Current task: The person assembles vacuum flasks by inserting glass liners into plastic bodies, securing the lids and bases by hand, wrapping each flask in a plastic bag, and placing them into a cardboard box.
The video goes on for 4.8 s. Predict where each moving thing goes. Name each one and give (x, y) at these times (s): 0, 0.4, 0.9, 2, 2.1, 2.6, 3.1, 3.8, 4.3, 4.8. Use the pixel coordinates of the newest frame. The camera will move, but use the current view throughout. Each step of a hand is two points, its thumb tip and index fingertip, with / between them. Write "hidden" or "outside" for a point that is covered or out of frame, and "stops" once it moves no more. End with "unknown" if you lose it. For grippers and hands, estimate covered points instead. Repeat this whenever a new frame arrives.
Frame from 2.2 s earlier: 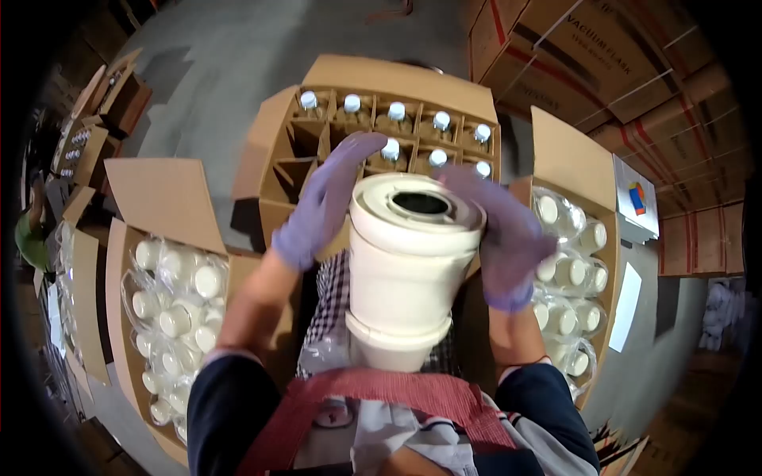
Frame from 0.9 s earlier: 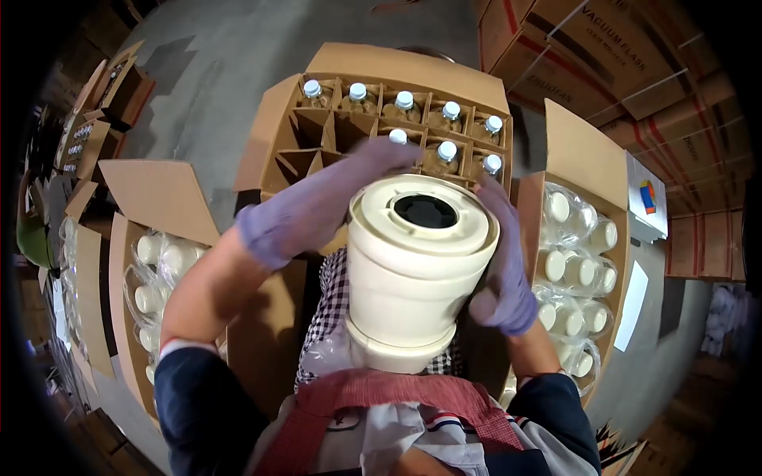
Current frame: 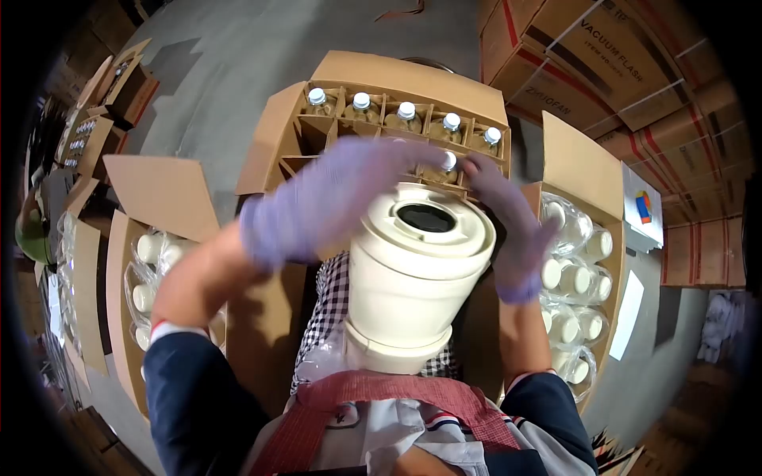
cream plastic flask body: (407, 292) (412, 303) (401, 313) (406, 285) (404, 300) (423, 361) (408, 351) (406, 334) stops
cream flask base with black center: (425, 219) (456, 238) (423, 225) (436, 241) (446, 258) (498, 332) (438, 278) (428, 270) stops
clear plastic bag: (323, 359) (323, 359) (323, 359) hidden hidden (321, 364) (343, 258) (357, 202) (321, 218) (400, 204)
left hand: (435, 220)/(452, 167) (436, 290)/(446, 251) (476, 332)/(486, 275) (476, 324)/(478, 308) (474, 333)/(482, 311) (346, 327)/(349, 292) (346, 79)/(365, 76) (387, 127)/(390, 120) (334, 158)/(345, 144) (326, 208)/(327, 194)
right hand: (539, 219)/(457, 175) (532, 198)/(440, 200) (472, 163)/(411, 176) (418, 222)/(388, 225) (416, 234)/(383, 239) (469, 267)/(442, 237) (426, 209)/(418, 181) (475, 130)/(467, 99) (500, 188)/(502, 162) (460, 217)/(483, 182)

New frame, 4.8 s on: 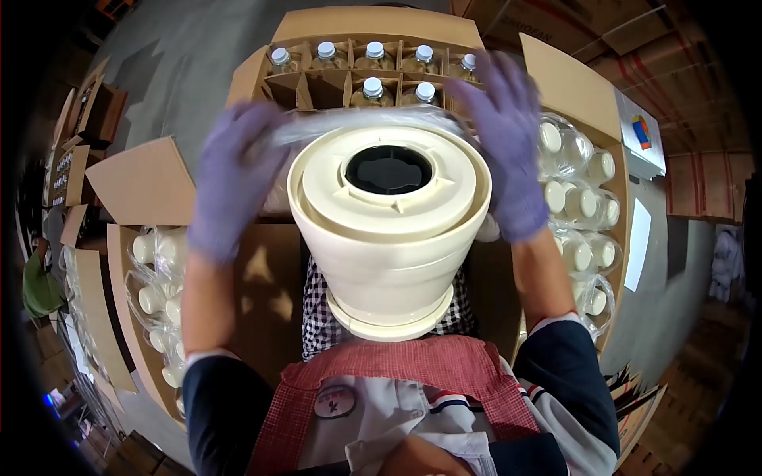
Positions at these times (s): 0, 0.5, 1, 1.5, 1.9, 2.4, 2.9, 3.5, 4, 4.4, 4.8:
cream plastic flask body: (388, 262) (398, 287) (368, 243) (561, 322) (594, 326) (585, 295) (585, 295) (585, 295) hidden hidden hidden
cream flask base with black center: (388, 173) (415, 178) (334, 135) hidden hidden hidden hidden hidden hidden hidden hidden
clear plastic bag: (363, 121) (388, 255) (363, 231) (574, 314) (592, 323) (577, 297) (577, 297) (577, 297) hidden hidden hidden
cream plastic flask body: hidden hidden hidden hidden hidden hidden hidden hidden (630, 317) (420, 259) (403, 346)
clear plastic bag: hidden hidden hidden hidden hidden hidden hidden hidden (627, 329) (413, 213) (394, 156)
left hand: (283, 139)/(281, 125) (387, 368)/(394, 368) (349, 310)/(339, 268) (568, 304)/(572, 301) (526, 296)/(526, 282) (524, 302)/(525, 288) (520, 303)/(525, 291) (515, 291)/(519, 283) (516, 267)/(519, 244) (391, 51)/(403, 51) (243, 52)/outside
right hand: (435, 126)/(453, 83) (455, 231)/(469, 185) (442, 260)/(415, 241) (561, 355)/(573, 337) (569, 346)/(572, 344) (627, 309)/(636, 303) (579, 289)/(587, 283) (527, 271)/(524, 272) (673, 339)/(676, 318) (504, 256)/(514, 221) (517, 212)/(483, 152)

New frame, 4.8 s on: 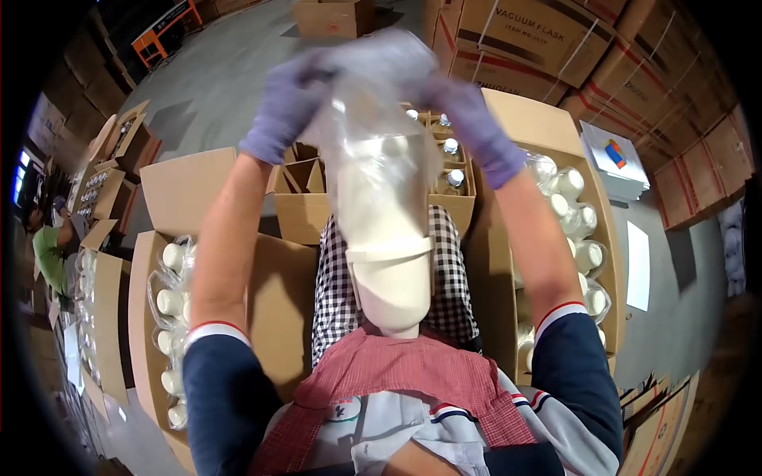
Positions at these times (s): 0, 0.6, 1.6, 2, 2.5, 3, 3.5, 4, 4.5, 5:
cream plastic flask body: (387, 232) (383, 231) (465, 252) (465, 252) (465, 252) (388, 222) (422, 236) (382, 190) (382, 190) (393, 184)
cream flask base with black center: (381, 143) (357, 134) (402, 94) (394, 149) (369, 134) (369, 134) (369, 134) (413, 51) (364, 72) (398, 94)
clear plastic bag: (375, 119) (338, 273) stops
silvered glass liner: (306, 123) (306, 123) (306, 123) (307, 121) (331, 60) (363, 124) (371, 133) (378, 142) (378, 142) hidden
left hand: (325, 70)/(332, 53) (352, 151)/(352, 120) (317, 79)/(314, 78) (314, 122)/(305, 114) (384, 105)/(385, 69) (381, 148)/(398, 124) (390, 145)/(391, 134) (388, 76)/(377, 36) (354, 84)/(366, 70) (377, 128)/(389, 115)
right hand: (420, 115)/(408, 106) (392, 132)/(378, 129) (409, 98)/(414, 86) (409, 132)/(412, 127) (385, 82)/(366, 83) (411, 171)/(421, 135) (372, 146)/(370, 133) (425, 77)/(419, 65) (445, 77)/(417, 85) (434, 93)/(389, 110)

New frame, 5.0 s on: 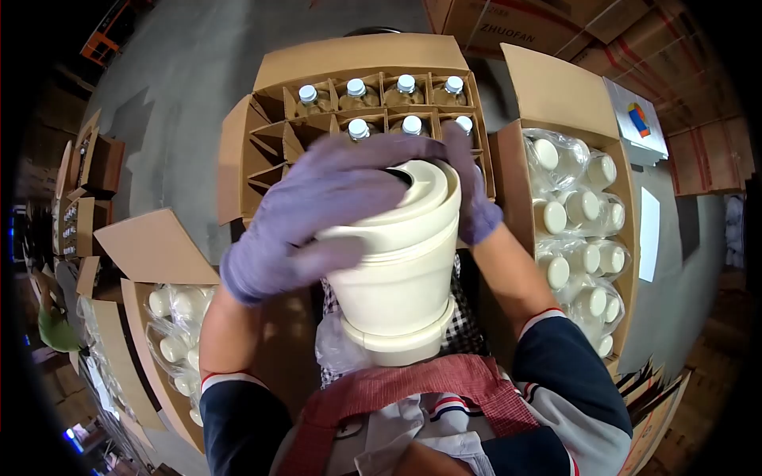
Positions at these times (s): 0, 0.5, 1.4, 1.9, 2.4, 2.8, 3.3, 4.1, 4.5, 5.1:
cream plastic flask body: (395, 280) (386, 297) (365, 302) (373, 319) (372, 308) (359, 301) (374, 295) (377, 282) (407, 339) outside
cream flask base with black center: (399, 188) (351, 222) (356, 213) (375, 216) (374, 202) (347, 204) (369, 187) (356, 192) (423, 240) (507, 450)
left hand: (358, 244)/(380, 191) (313, 209)/(312, 141) (316, 212)/(338, 172) (318, 222)/(332, 166) (298, 195)/(306, 145) (323, 152)/(345, 150) (297, 154)/(328, 133) (301, 152)/(335, 132) (398, 284)/(400, 257) outside/(494, 464)
right hand: (467, 120)/(376, 143) (518, 142)/(410, 148) (496, 138)/(398, 134) (492, 135)/(400, 129) (503, 150)/(414, 120) (396, 204)/(393, 173) (426, 177)/(409, 139) (410, 217)/(401, 170) (452, 225)/(422, 202) (527, 442)/(521, 434)

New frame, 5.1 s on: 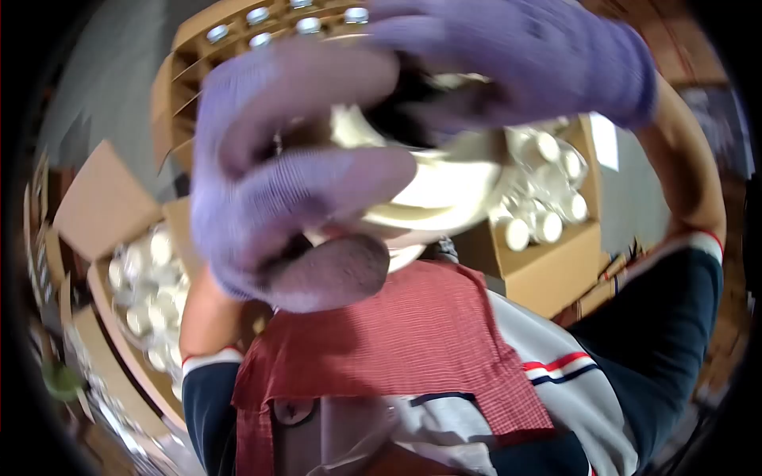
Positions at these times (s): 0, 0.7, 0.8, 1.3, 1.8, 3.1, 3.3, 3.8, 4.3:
cream plastic flask body: (411, 220) (307, 154) (307, 154) (307, 154) (273, 127) (523, 230) (541, 196) (499, 178) (499, 178)
cream flask base with black center: (399, 137) (358, 56) (358, 56) (358, 56) (246, 44) hidden hidden hidden hidden
clear plastic bag: (222, 159) (183, 45) outside outside (264, 117) (526, 223) (534, 199) (498, 172) (498, 172)
left hand: (317, 178)/(345, 101) (139, 42)/(148, 31) (122, 27)/(130, 8) (192, 18)/outside (276, 228)/(271, 209) (470, 212)/(475, 207) (472, 191)/(472, 192) (459, 185)/(467, 187) (459, 171)/(476, 173)
right hand: (427, 116)/(390, 79) outside (223, 18)/(216, 17) outside (323, 136)/(322, 108) (509, 265)/(523, 243) (521, 233)/(516, 229) (535, 106)/(532, 97) (491, 107)/(491, 109)

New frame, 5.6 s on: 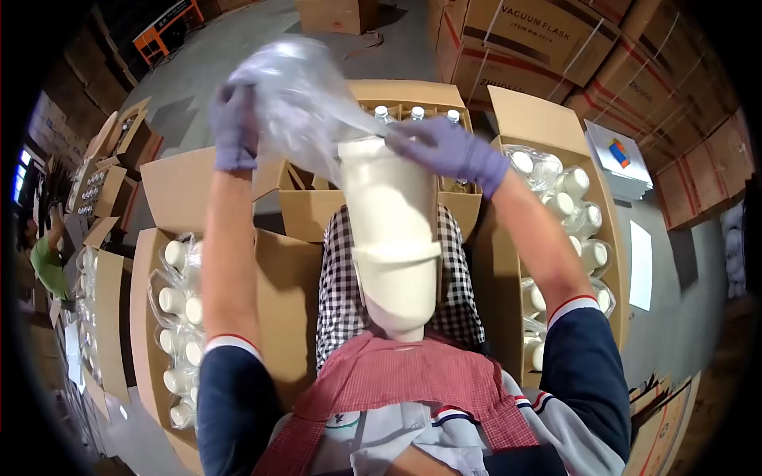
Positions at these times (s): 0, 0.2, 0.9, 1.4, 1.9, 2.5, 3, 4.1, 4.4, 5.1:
silvered glass liner: (346, 117) (346, 117) (346, 117) (346, 117) (356, 81) (400, 121) (397, 160) (400, 167) (400, 167) hidden
cream plastic flask body: (393, 238) (412, 232) (409, 202) (409, 202) (409, 202) (391, 224) (399, 201) stops
cream flask base with black center: (381, 144) (414, 138) (399, 100) (394, 96) (403, 117) (418, 93) (409, 132) (373, 69) (398, 47) (407, 106)
clear plastic bag: (298, 101) (338, 263) (336, 296) (335, 316) stops
left hand: (275, 89)/(274, 87) (339, 215)/(350, 207) (393, 135)/(397, 106) (373, 68)/(381, 65) (358, 81)/(357, 67) (390, 119)/(405, 93) (395, 138)/(409, 124) (367, 60)/(355, 57) (403, 57)/(375, 32) (394, 141)/(405, 116)
right hand: (406, 126)/(397, 126) (443, 120)/(424, 115) (433, 94)/(419, 95) (411, 86)/(403, 93) (411, 112)/(410, 106) (424, 157)/(430, 119) (410, 164)/(406, 139) (375, 87)/(376, 57) (391, 52)/(400, 42) (434, 99)/(401, 113)

